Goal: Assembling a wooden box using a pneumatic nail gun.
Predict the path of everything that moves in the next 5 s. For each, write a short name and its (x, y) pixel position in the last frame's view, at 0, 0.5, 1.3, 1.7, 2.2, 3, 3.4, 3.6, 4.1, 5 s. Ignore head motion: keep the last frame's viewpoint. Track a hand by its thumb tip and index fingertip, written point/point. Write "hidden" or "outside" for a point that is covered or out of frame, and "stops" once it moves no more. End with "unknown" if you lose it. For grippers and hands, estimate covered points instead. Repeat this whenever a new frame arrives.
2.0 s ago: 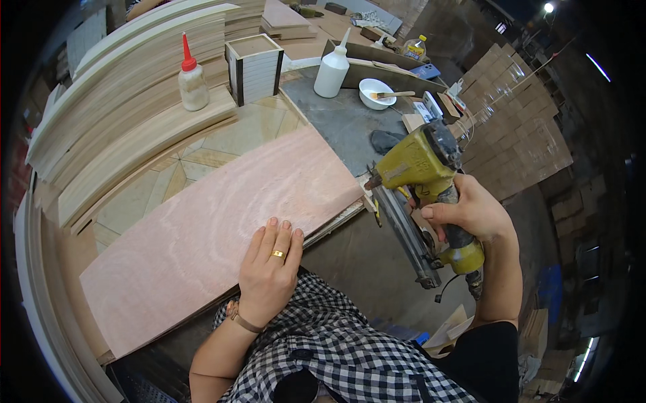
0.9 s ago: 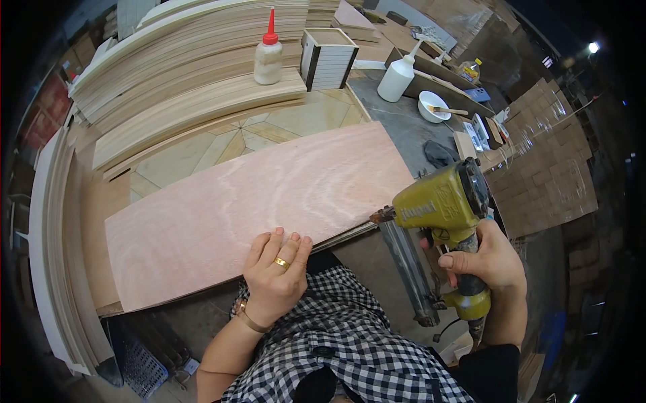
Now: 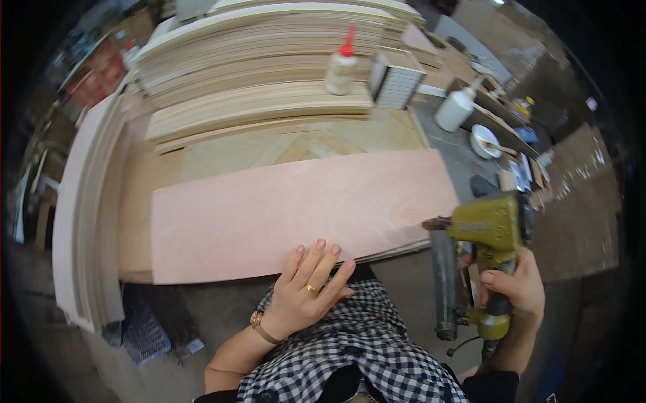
yellow-green pneumatic nail gun: (490, 237) (474, 208) (202, 226) (180, 238) (189, 229) (183, 238) (195, 203) (227, 179) (302, 150) (302, 121)
long wooden box with pink plywood face: (301, 215) (301, 215) (264, 194) (249, 187) (246, 189) (280, 202) (280, 202) (280, 202) (280, 202) (295, 217)
left hand: (345, 286)/(341, 260) (163, 284)/(152, 267) (205, 267)/(198, 260) (211, 268)/(199, 257) (213, 267)/(203, 257) (219, 274)/(209, 272) (192, 310)/(188, 306) (190, 301)/(186, 297) (179, 177)/(189, 172) (191, 196)/(195, 184)
right hand: (484, 278)/(479, 248) (473, 250)/(468, 241) (215, 305)/(226, 250) (196, 298)/(202, 263) (210, 299)/(210, 250) (202, 295)/(197, 253) (216, 274)/(211, 233) (244, 263)/(243, 207) (304, 224)/(315, 170) (308, 173)/(309, 147)

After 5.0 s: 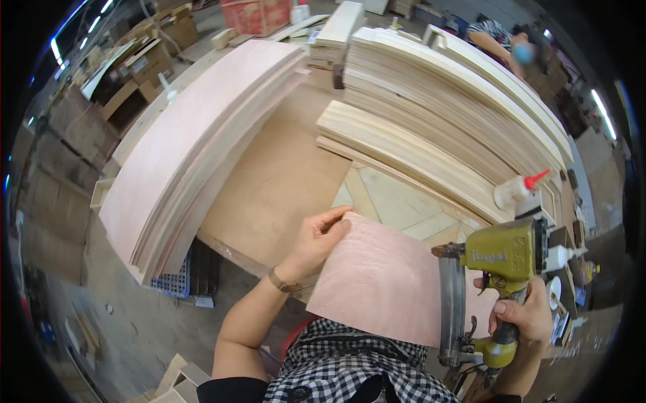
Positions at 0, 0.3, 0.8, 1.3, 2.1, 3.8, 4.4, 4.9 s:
yellow-green pneumatic nail gun: (505, 262) (553, 308) (562, 342) (542, 303) (525, 298) stops
long wooden box with pink plywood face: (409, 285) (403, 302) (451, 303) (440, 299) (429, 290) (584, 271) (403, 254) (400, 262)
left hand: (348, 224)/(351, 210) (327, 226)/(332, 213) (475, 263)/(481, 246) (432, 260)/(429, 245) (280, 239)/(287, 236) unknown
right hand: (493, 308)/(491, 277) (525, 344)/(526, 324) (546, 350)/(546, 345) (526, 313)/(536, 311) (520, 300)/(532, 300) (540, 343)/(547, 318) (399, 310)/(395, 299) (481, 345)/(484, 342)

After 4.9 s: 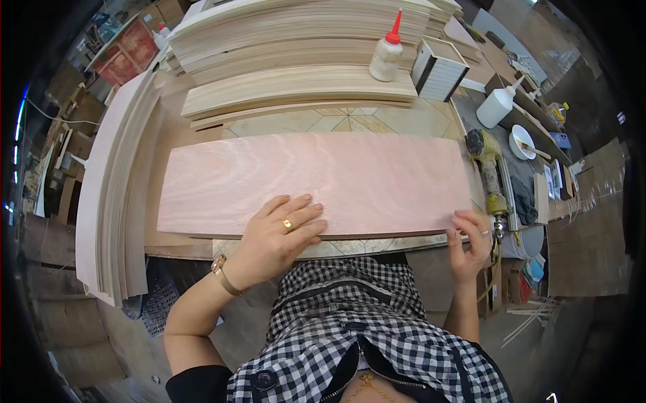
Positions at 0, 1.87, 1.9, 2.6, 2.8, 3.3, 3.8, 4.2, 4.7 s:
long wooden box with pink plywood face: (318, 184) (404, 179) (403, 179) (345, 176) (314, 186) (299, 183) (309, 172) (318, 177) (353, 174)
left hand: (315, 243)/(324, 224) (440, 228)/(449, 215) (440, 228)/(450, 215) (288, 215)/(283, 190) (158, 226)/(153, 218) (171, 230)/(167, 221) (189, 225)/(182, 215) (178, 237)/(172, 227) (158, 227)/(156, 219)
right hand: (449, 226)/(451, 221) (448, 228)/(451, 206) (449, 228)/(452, 206) (447, 231)/(449, 217) (458, 228)/(457, 215) (478, 214)/(475, 205) (484, 203)/(491, 197) (477, 214)/(479, 207) (461, 222)/(468, 212)

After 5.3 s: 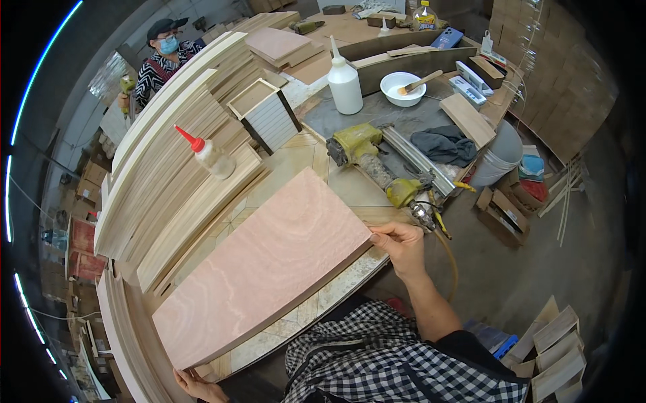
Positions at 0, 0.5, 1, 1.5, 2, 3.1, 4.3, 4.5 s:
yellow-green pneumatic nail gun: (361, 151) (361, 151) (361, 151) (361, 151) (361, 151) (373, 122) (411, 233) (406, 233)
left hand: (175, 371)/(174, 366) (176, 371)/(175, 367) (177, 371)/(175, 367) (199, 351)/(181, 350) (331, 276)/(341, 258) (335, 277)/(341, 260) (348, 272)/(347, 254) unknown
right hand: (369, 235)/(367, 227) (371, 236)/(370, 232) (372, 233)/(375, 235) (371, 230)/(375, 235) (376, 223)/(376, 229) (390, 159)/(389, 144) (419, 266)/(426, 255) (414, 266)/(421, 254)

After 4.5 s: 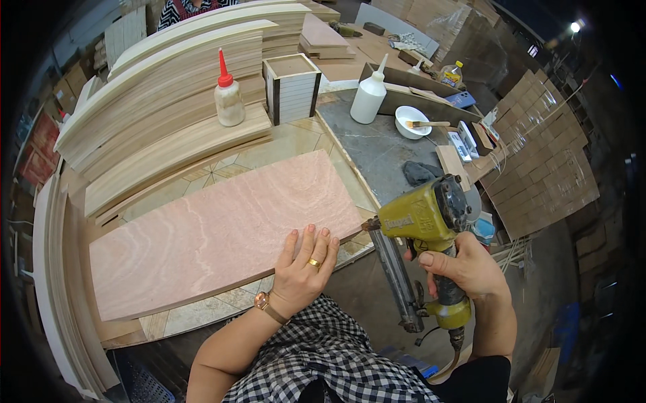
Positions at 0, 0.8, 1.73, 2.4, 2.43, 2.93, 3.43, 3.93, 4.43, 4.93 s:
yellow-green pneumatic nail gun: (424, 224) (422, 222) (413, 172) (429, 216) (429, 216) (428, 214) (423, 212) stops
right hand: (419, 254)/(415, 250) (415, 258)/(413, 251) (411, 204)/(412, 205) (433, 260)/(425, 238) (432, 260)/(425, 238) (429, 255)/(421, 239) (426, 256)/(419, 239) (429, 257)/(420, 238) (428, 257)/(420, 238) (425, 255)/(422, 244)

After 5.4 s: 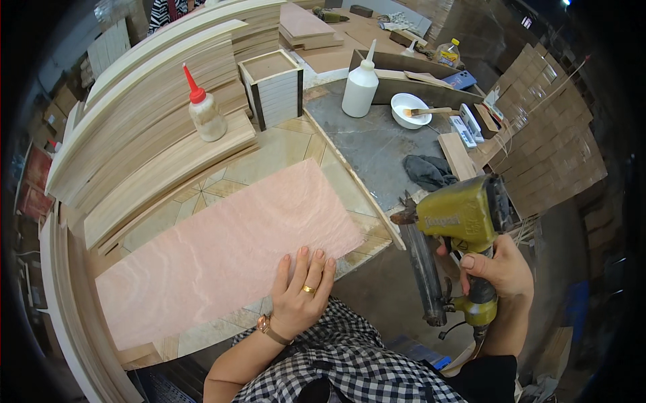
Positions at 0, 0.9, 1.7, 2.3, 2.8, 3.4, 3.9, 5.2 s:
yellow-green pneumatic nail gun: (462, 222) (413, 196) (395, 178) (394, 176) (391, 171) (439, 160) (446, 198) (437, 201)
long wooden box with pink plywood face: (230, 254) (229, 253) (228, 252) (228, 253) (228, 253) (228, 251) (257, 236) (248, 239)
right hand: (460, 260)/(450, 235) (421, 238)/(412, 225) (403, 217)/(398, 211) (400, 216)/(397, 210) (400, 216)/(397, 204) (438, 191)/(431, 179) (452, 217)/(435, 209) (444, 211)/(429, 216)

